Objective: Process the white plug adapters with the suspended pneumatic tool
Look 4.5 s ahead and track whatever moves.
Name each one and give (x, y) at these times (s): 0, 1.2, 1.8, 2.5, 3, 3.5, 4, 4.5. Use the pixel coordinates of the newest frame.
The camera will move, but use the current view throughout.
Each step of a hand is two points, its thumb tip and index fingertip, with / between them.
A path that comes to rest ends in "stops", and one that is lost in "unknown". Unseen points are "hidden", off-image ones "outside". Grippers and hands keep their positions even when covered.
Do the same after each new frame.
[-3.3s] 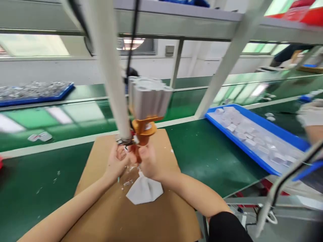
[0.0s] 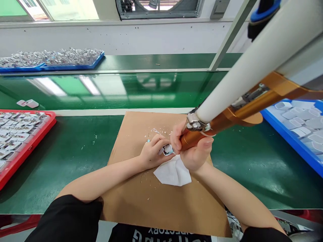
orange suspended pneumatic dispenser: (222, 121) (221, 122) (223, 120) (217, 120) (218, 118) (216, 115) (212, 109) (208, 107)
white plug adapter: (168, 149) (167, 149) (166, 150) (166, 150) (166, 149) (166, 148) (156, 138) (158, 134)
left hand: (175, 153)/(170, 148) (169, 152)/(170, 147) (170, 153)/(169, 148) (168, 154)/(167, 149) (169, 153)/(166, 148) (168, 151)/(169, 146) (164, 141)/(159, 132) (164, 138)/(161, 128)
right hand: (209, 137)/(178, 135) (213, 132)/(181, 133) (211, 133)/(183, 134) (209, 133)/(184, 134) (210, 133)/(180, 134) (211, 131)/(180, 131) (208, 122)/(182, 126) (207, 122)/(181, 125)

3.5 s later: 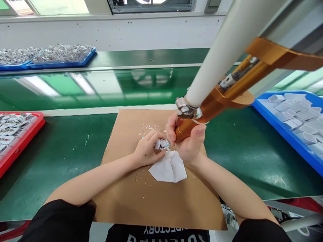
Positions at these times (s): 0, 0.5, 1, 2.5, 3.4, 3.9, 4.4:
orange suspended pneumatic dispenser: (209, 108) (205, 102) (201, 101) (218, 100) stops
white wiping cloth: (169, 168) (169, 168) (169, 168) (169, 180) (167, 187) (170, 178) (163, 177)
white plug adapter: (161, 145) (150, 138) (154, 147) (148, 180) (147, 176) (146, 175) (148, 178)
left hand: (163, 148)/(164, 143) (159, 138)/(153, 129) (159, 134)/(156, 124) (157, 180)/(155, 168) (154, 172)/(152, 163) (155, 173)/(152, 162) (157, 178)/(155, 166)
right hand: (202, 123)/(173, 126) (200, 115)/(175, 121) (199, 115)/(174, 120) (167, 167)/(161, 166) (166, 170)/(161, 171) (171, 163)/(169, 162) (168, 171)/(167, 160)

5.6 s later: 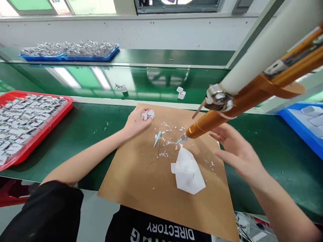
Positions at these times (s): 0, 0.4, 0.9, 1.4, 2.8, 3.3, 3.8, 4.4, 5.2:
orange suspended pneumatic dispenser: (242, 102) (241, 99) (244, 94) (240, 96) (253, 115) (233, 117) (232, 117) (232, 118) (235, 111)
white plug adapter: (147, 115) (138, 84) (131, 83) stops
white plug adapter: (122, 89) (122, 89) (119, 80) (167, 111) stops
white plug adapter: (181, 93) (181, 93) (181, 93) (158, 87) (175, 144) (164, 142) (161, 141) (160, 140) (160, 134)
left hand: (150, 118)/(151, 112) (145, 90)/(143, 87) (125, 82)/(123, 80) (173, 106)/(172, 103) (181, 151)/(179, 143) (182, 151)/(179, 138) (181, 151)/(179, 139) (180, 150)/(176, 140) (177, 146)/(177, 137)
right hand: (208, 147)/(207, 121) (191, 107)/(183, 108) (203, 98)/(201, 104) (200, 103)/(199, 109) (194, 119)/(195, 127) (196, 120)/(191, 125) (194, 116)/(200, 128) (195, 117)/(198, 127) (197, 111)/(202, 123)

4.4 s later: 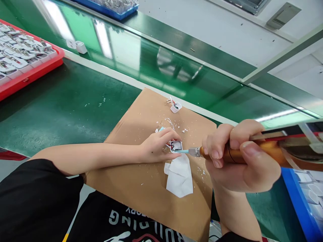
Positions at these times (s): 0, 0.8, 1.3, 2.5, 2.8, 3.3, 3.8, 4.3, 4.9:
orange suspended pneumatic dispenser: (280, 151) (287, 143) (289, 148) (302, 137) (291, 125) (281, 122) (310, 133) (276, 136) (276, 138)
white plug adapter: (175, 106) (175, 106) (175, 106) (175, 106) (175, 106) (177, 108) (177, 132) (180, 139) (180, 137)
white plug adapter: (175, 146) (185, 143) (189, 146) (177, 86) (160, 76) (175, 74) stops
left hand: (181, 154)/(180, 143) (179, 150)/(182, 140) (176, 148)/(182, 140) (160, 94)/(159, 87) (153, 78)/(151, 75) (173, 112)/(178, 108) (179, 136)/(178, 128) (180, 143)/(179, 134) (182, 143)/(179, 133)
right hand: (243, 139)/(239, 151) (246, 131)/(240, 146) (247, 132)/(241, 147) (230, 127)/(230, 142) (233, 122)/(225, 136) (233, 117)/(227, 135) (239, 120)/(231, 133) (243, 115)/(233, 133) (244, 116)/(236, 135)

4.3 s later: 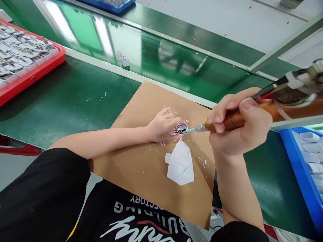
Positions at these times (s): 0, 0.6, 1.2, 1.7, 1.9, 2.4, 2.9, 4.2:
orange suspended pneumatic dispenser: (278, 109) (279, 111) (279, 110) (278, 110) (279, 109) (280, 108) (280, 108) (299, 93)
white plug adapter: (181, 129) (181, 127) (181, 127) (181, 128) (181, 128) (181, 128) (182, 128) (165, 74)
left hand: (182, 133)/(181, 124) (183, 133)/(181, 124) (184, 133)/(181, 123) (181, 132)/(184, 123) (179, 131)/(184, 123) (179, 131)/(187, 123) (180, 132)/(185, 125) (166, 80)/(165, 71)
right hand: (242, 91)/(232, 113) (243, 92)/(236, 115) (240, 96)/(238, 119) (238, 95)/(232, 112) (238, 94)/(233, 109) (244, 92)/(236, 110) (244, 91)/(244, 115) (243, 91)/(235, 109)

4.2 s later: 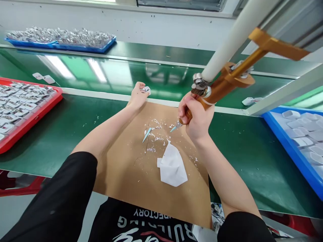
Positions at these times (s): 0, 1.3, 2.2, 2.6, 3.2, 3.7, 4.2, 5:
orange suspended pneumatic dispenser: (218, 89) (203, 82) (203, 82) (203, 82) (203, 82) (203, 82) (203, 82) (215, 92)
white wiping cloth: (172, 166) (161, 169) (159, 158) (160, 164) (163, 150) (165, 148) stops
white plug adapter: (146, 90) (77, 100) stops
brown cardboard sheet: (156, 156) (156, 156) (156, 156) (156, 156) (156, 156) (156, 156) (156, 156) (158, 149)
left hand: (148, 95)/(145, 88) (167, 160)/(167, 163) (143, 150)/(144, 148) (137, 170)/(140, 170) (152, 160)/(161, 142) (151, 153)/(161, 142) (147, 162)/(150, 149) (148, 210)/(163, 188)
right hand: (185, 95)/(187, 108) (167, 175)/(172, 166) (178, 164)/(176, 161) (173, 182)/(170, 174) (167, 165)/(173, 143) (169, 161)/(171, 139) (177, 137)/(178, 117) (185, 109)/(180, 102)

